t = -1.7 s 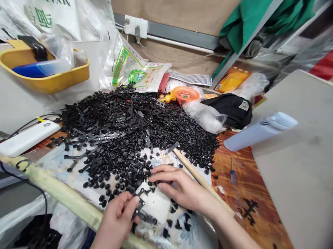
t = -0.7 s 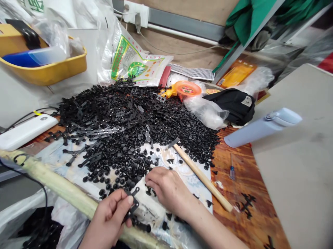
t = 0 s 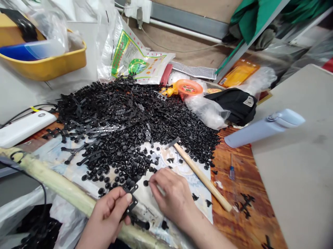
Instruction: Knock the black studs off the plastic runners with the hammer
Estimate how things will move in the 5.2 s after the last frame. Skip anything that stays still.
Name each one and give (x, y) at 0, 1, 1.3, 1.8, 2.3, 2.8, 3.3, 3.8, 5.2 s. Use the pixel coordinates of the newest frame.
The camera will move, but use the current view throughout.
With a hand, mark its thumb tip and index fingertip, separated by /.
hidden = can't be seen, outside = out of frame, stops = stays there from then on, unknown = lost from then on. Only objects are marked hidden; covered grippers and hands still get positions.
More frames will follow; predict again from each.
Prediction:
wooden-handled hammer: (200, 174) (200, 174) (200, 174) (200, 174) (192, 164) (198, 165) (198, 166) (198, 166) (171, 209)
black plastic runner: (132, 203) (134, 206) (139, 211) (138, 210) (143, 209) (148, 208) (150, 208) (148, 209) (147, 209)
left hand: (135, 191)/(126, 209) (139, 192)/(129, 210) (143, 198)/(131, 214) (142, 196)/(132, 213) (147, 196)/(135, 212) (151, 195)/(141, 210) (156, 196)/(141, 210) (151, 196)/(139, 211) (148, 197)/(139, 213)
right hand: (151, 181)/(149, 188) (164, 186)/(159, 185) (164, 175)/(159, 181) (158, 188)/(156, 195) (190, 165)/(188, 160) (197, 166)/(189, 162) (195, 167)/(188, 164) (195, 168)/(187, 163) (186, 226)/(175, 199)

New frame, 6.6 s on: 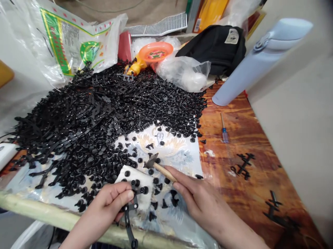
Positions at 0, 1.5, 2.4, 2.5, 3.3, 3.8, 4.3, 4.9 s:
wooden-handled hammer: (168, 174) (165, 186) (160, 193) (161, 195) (159, 193) (158, 192) (175, 155) (179, 159)
black plastic runner: (131, 206) (133, 207) (131, 207) (132, 207) (133, 206) (133, 206) (131, 209) (113, 207)
left hand: (136, 190)/(125, 206) (142, 191)/(132, 207) (138, 193)/(130, 206) (138, 193)/(130, 207) (139, 192)/(132, 205) (140, 192)/(132, 204) (135, 197)/(127, 211) (108, 203)/(114, 202)
right hand: (178, 183)/(164, 167) (179, 198)/(160, 176) (173, 208)/(153, 185) (176, 204)/(156, 182) unknown

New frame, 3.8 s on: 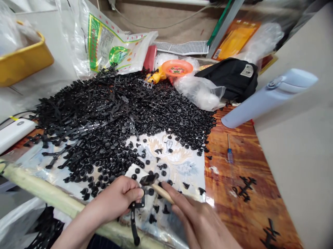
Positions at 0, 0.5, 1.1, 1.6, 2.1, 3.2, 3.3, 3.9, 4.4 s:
wooden-handled hammer: (164, 194) (184, 163) (186, 167) (186, 167) (186, 167) (173, 164) (173, 165) (150, 190) (161, 182)
black plastic runner: (138, 202) (138, 204) (128, 196) (125, 203) (119, 215) (113, 204) (113, 204) (114, 207) (115, 204)
left hand: (146, 190)/(136, 201) (143, 194)/(133, 206) (126, 191)/(128, 192) (100, 210)/(94, 215) (130, 199)/(118, 221) (127, 181)/(118, 196) (128, 182)/(116, 198) (127, 181)/(117, 199) (126, 184)/(119, 202)
right hand: (184, 211)/(169, 184) (189, 175)/(181, 157) (170, 175)/(161, 162) (133, 224)/(134, 221) (161, 174)/(159, 172) (176, 171)/(169, 167) (175, 173)/(168, 169) (171, 204)/(153, 178) (171, 193)/(159, 172)

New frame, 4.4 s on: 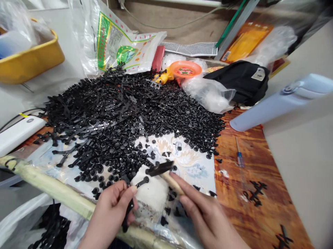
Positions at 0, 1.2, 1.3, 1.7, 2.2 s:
wooden-handled hammer: (173, 184) (186, 169) (186, 169) (184, 177) (167, 180)
black plastic runner: (129, 205) (136, 188) (136, 188) (137, 186) (136, 188)
left hand: (138, 185)/(131, 203) (148, 180)/(131, 194) (148, 181)/(131, 195) (147, 179)/(135, 192) (144, 180)/(133, 193)
right hand: (185, 196)/(172, 174) (194, 176)/(184, 162) (194, 176)/(184, 162) (197, 190)/(185, 165) (186, 193)/(167, 170)

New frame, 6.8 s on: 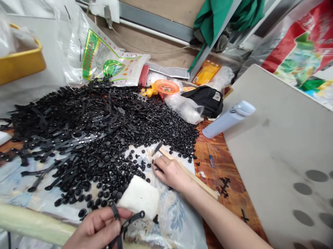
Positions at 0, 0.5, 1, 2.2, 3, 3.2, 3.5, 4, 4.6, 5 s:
wooden-handled hammer: (186, 172) (186, 172) (186, 172) (185, 170) (188, 188) (182, 194) (182, 205) (165, 206) (177, 203) (178, 195)
black plastic runner: hidden hidden (115, 234) (127, 237) (137, 233) (136, 233) (135, 234) (134, 237) (136, 231) (130, 230)
right hand: (154, 169)/(152, 171) (150, 178)/(144, 175) (157, 179)/(151, 176) (175, 162)/(172, 161) (188, 195)/(179, 177) (185, 205)/(176, 183) (188, 217)/(177, 193) (179, 217)/(164, 193) (181, 214)/(167, 191) (186, 209)/(172, 191)

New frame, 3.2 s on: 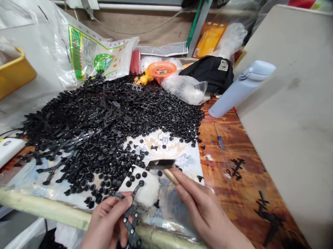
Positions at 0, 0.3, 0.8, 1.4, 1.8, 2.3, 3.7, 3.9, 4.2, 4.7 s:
wooden-handled hammer: (172, 178) (168, 190) (155, 192) (167, 188) (173, 180) hidden (160, 177) (166, 174) (164, 172) (168, 176)
black plastic runner: (131, 217) (131, 217) (130, 220) (130, 215) (127, 214) (139, 199) hidden (140, 196) (140, 196) (136, 206)
left hand: (134, 193)/(133, 204) (133, 194)/(133, 206) (133, 193)/(134, 203) (136, 190)/(131, 208) (135, 201)/(132, 218) (142, 186)/(133, 207) unknown
right hand: (179, 190)/(168, 169) (179, 201)/(164, 178) (174, 201)/(155, 179) (176, 199)/(158, 177) (183, 193)/(169, 176) unknown

